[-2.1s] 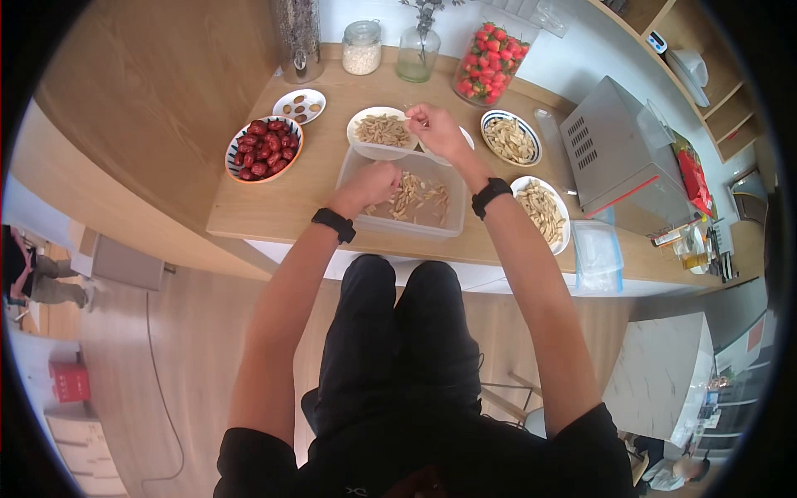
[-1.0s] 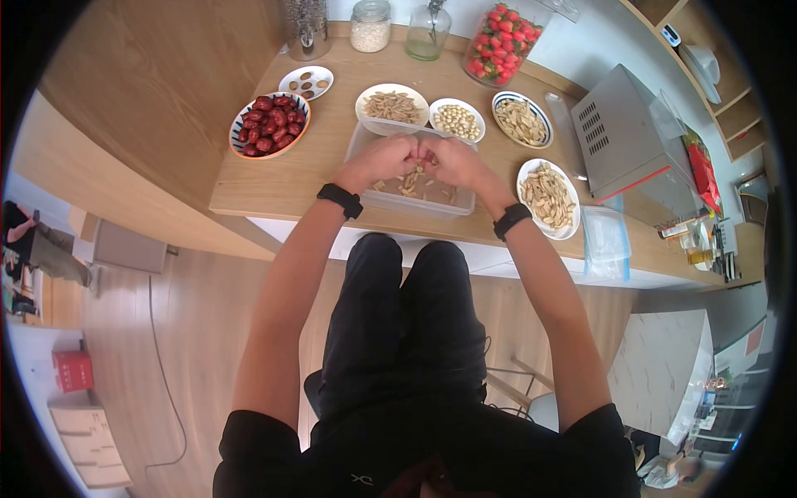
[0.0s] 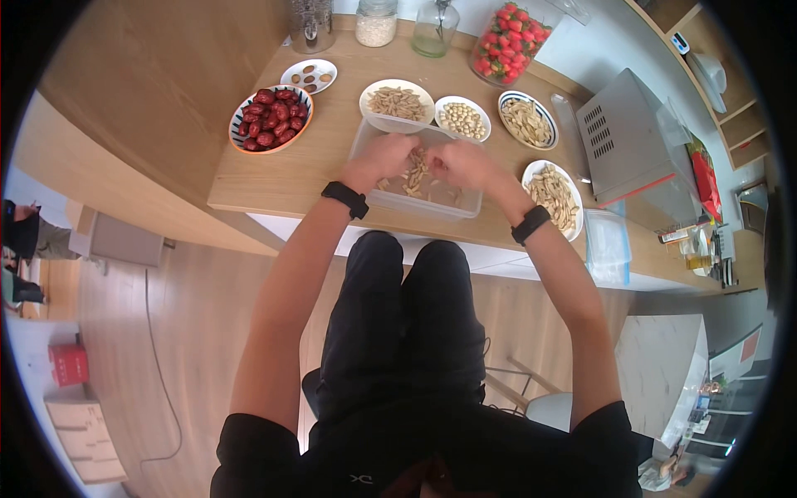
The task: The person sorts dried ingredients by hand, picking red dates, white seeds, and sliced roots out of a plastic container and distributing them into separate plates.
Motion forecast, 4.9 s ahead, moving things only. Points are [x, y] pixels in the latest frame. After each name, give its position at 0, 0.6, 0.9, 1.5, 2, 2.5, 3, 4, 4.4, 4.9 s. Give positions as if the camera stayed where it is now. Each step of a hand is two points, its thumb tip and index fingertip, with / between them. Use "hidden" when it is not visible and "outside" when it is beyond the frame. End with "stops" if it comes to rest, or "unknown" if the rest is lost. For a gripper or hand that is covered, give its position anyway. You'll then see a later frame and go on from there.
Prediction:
left hand: [412, 157]/[417, 149] [403, 155]/[407, 153] [403, 154]/[403, 154] [403, 156]/[398, 157] [401, 157]/[401, 156] [403, 156]/[403, 155] [405, 160]/[404, 154] [407, 114]/[408, 112] [393, 71]/[388, 65] [378, 154]/[382, 152]
right hand: [437, 169]/[438, 167] [438, 168]/[436, 167] [420, 161]/[421, 159] [419, 119]/[421, 120] [422, 113]/[420, 107] [426, 179]/[425, 174] [423, 176]/[424, 172] [433, 104]/[430, 97] [436, 126]/[430, 123] [443, 171]/[439, 167]

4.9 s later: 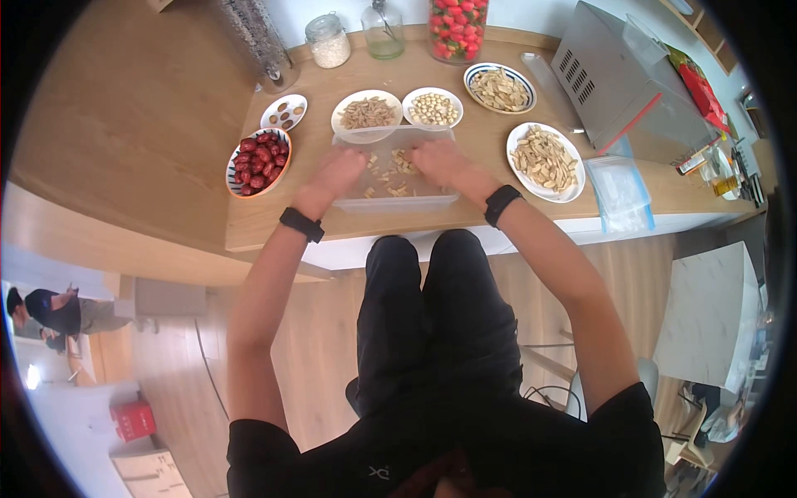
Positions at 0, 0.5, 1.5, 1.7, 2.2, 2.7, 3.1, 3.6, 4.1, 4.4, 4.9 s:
left hand: [355, 167]/[360, 163] [373, 171]/[370, 169] [379, 173]/[377, 171] [378, 172]/[376, 171] [378, 171]/[377, 169] [380, 172]/[380, 169] [371, 130]/[371, 129] [370, 136]/[371, 131] [380, 167]/[381, 165] stops
right hand: [421, 164]/[417, 162] [425, 166]/[419, 165] [422, 165]/[417, 166] [422, 163]/[416, 163] [423, 169]/[419, 171] [423, 170]/[420, 170] [421, 168]/[419, 168] [401, 143]/[393, 140] [379, 108]/[374, 103] [402, 160]/[390, 155] [416, 160]/[406, 157]

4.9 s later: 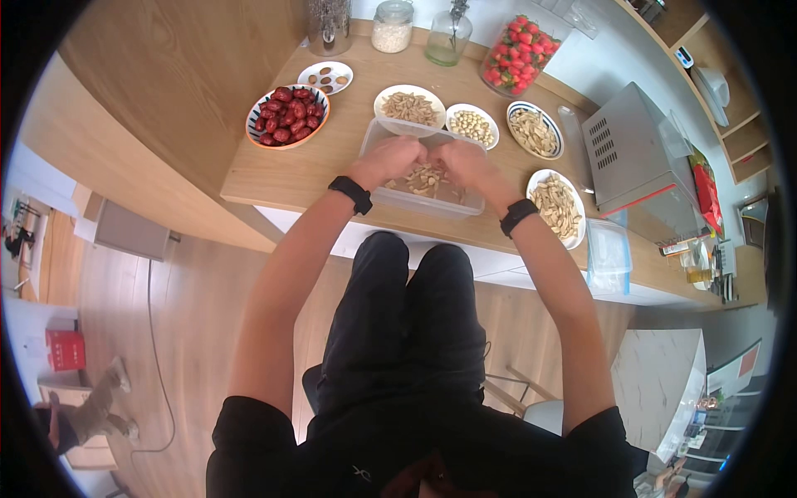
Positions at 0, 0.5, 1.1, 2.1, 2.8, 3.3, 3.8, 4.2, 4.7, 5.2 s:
right hand: [448, 169]/[439, 163] [455, 164]/[451, 163] [453, 156]/[455, 152] [453, 166]/[445, 158] [449, 168]/[451, 167] [446, 171]/[446, 170] [433, 97]/[431, 97] [453, 126]/[450, 125] [453, 170]/[453, 169] [454, 170]/[453, 166]

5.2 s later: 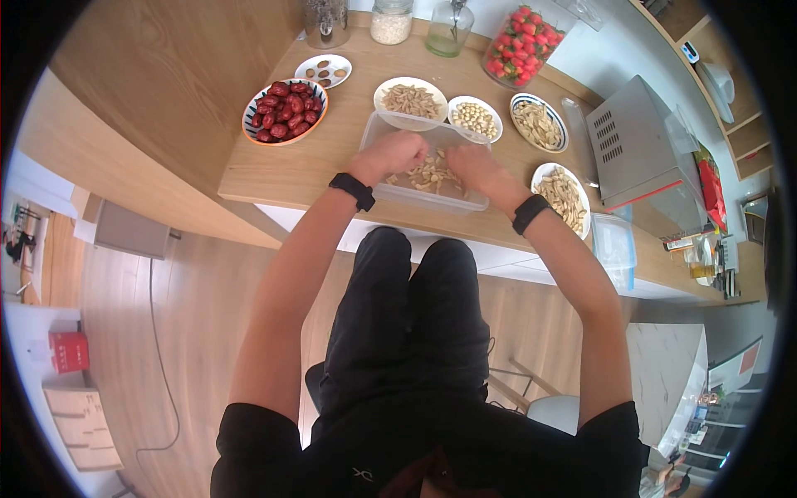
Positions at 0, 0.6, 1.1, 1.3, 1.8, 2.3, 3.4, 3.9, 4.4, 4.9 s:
left hand: [414, 161]/[413, 160] [414, 161]/[414, 160] [415, 160]/[414, 160] [415, 161]/[415, 160] [415, 160]/[415, 160] [428, 146]/[427, 144] [413, 178]/[412, 164] [416, 167]/[419, 164] [419, 157]/[419, 153] [416, 161]/[419, 158]
right hand: [457, 164]/[456, 160] [462, 162]/[459, 160] [454, 157]/[450, 152] [437, 107]/[435, 103] [447, 153]/[443, 147] [451, 172]/[447, 168] [452, 178]/[448, 171] [451, 174]/[444, 168] [450, 161]/[446, 154] [452, 154]/[453, 146]

